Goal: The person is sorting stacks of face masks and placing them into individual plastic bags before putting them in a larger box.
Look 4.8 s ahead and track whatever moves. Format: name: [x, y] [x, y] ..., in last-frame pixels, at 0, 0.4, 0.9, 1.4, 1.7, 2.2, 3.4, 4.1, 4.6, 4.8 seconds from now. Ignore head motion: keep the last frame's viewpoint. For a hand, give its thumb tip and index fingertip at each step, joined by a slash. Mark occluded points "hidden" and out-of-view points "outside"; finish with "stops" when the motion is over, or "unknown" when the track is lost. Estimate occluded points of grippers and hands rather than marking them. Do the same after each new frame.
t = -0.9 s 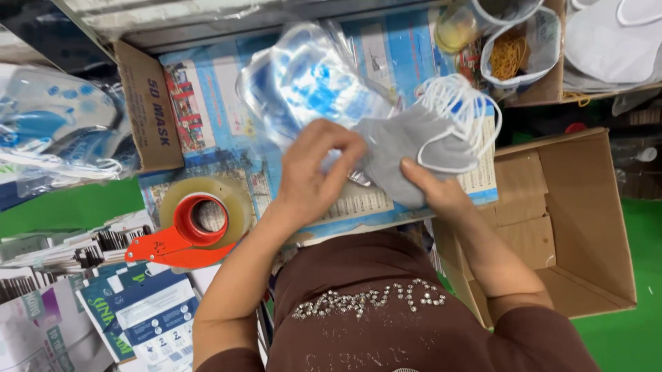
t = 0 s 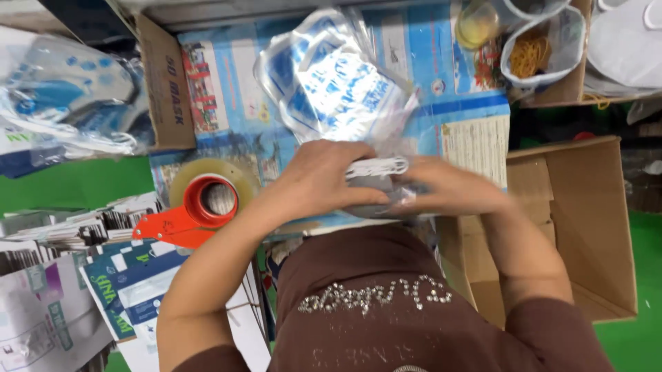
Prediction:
stack of gray face masks: [372, 186] [371, 186] [379, 217] [382, 202] [405, 234] [388, 253] [58, 99] stops
clear blue-printed plastic bag: [381, 184] [383, 177] [379, 207] [385, 192] [405, 220] [388, 249] [59, 95] stops
stack of gray face masks: hidden hidden hidden hidden hidden hidden outside [361, 203] [375, 223] [383, 227]
left hand: [384, 202]/[371, 166] [372, 177]/[369, 153] [373, 200]/[363, 126] [377, 180]/[389, 154] [385, 205]/[401, 173] [334, 224]/[347, 224] [107, 146]/[106, 121] [345, 204]/[341, 171] [365, 227]/[370, 191] [371, 234]/[383, 214]
right hand: [390, 206]/[373, 184] [413, 163]/[413, 155] [379, 139]/[376, 116] [538, 236]/[544, 235] [458, 205]/[453, 170] [440, 222]/[430, 218] outside [379, 226]/[377, 158] [385, 218]/[380, 190] [382, 213]/[381, 175]

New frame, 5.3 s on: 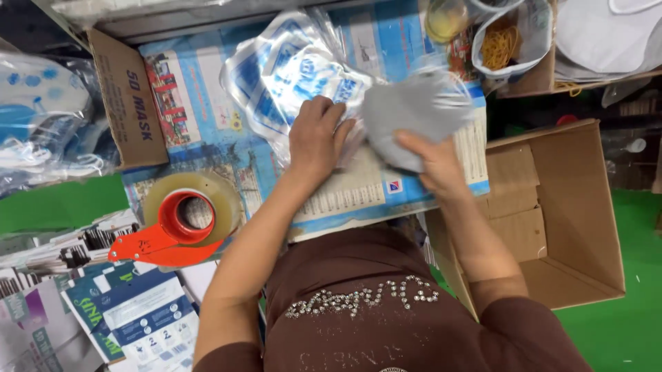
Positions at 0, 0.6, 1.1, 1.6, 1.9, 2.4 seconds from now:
stack of gray face masks: [412, 119] [395, 137] [355, 221] [358, 184] [347, 185] [357, 212]
clear blue-printed plastic bag: [323, 91] [337, 99] [359, 214] [369, 179] [364, 180] [366, 199]
left hand: [349, 123]/[344, 110] [370, 158]/[369, 150] [370, 217]/[362, 181] [371, 195]/[359, 171] [342, 172]/[346, 151] [350, 185]/[345, 133]
right hand: [408, 138]/[411, 114] [392, 153]/[385, 145] [359, 209]/[339, 201] [381, 183]/[370, 171] [423, 135]/[425, 123] [394, 116]/[395, 105]

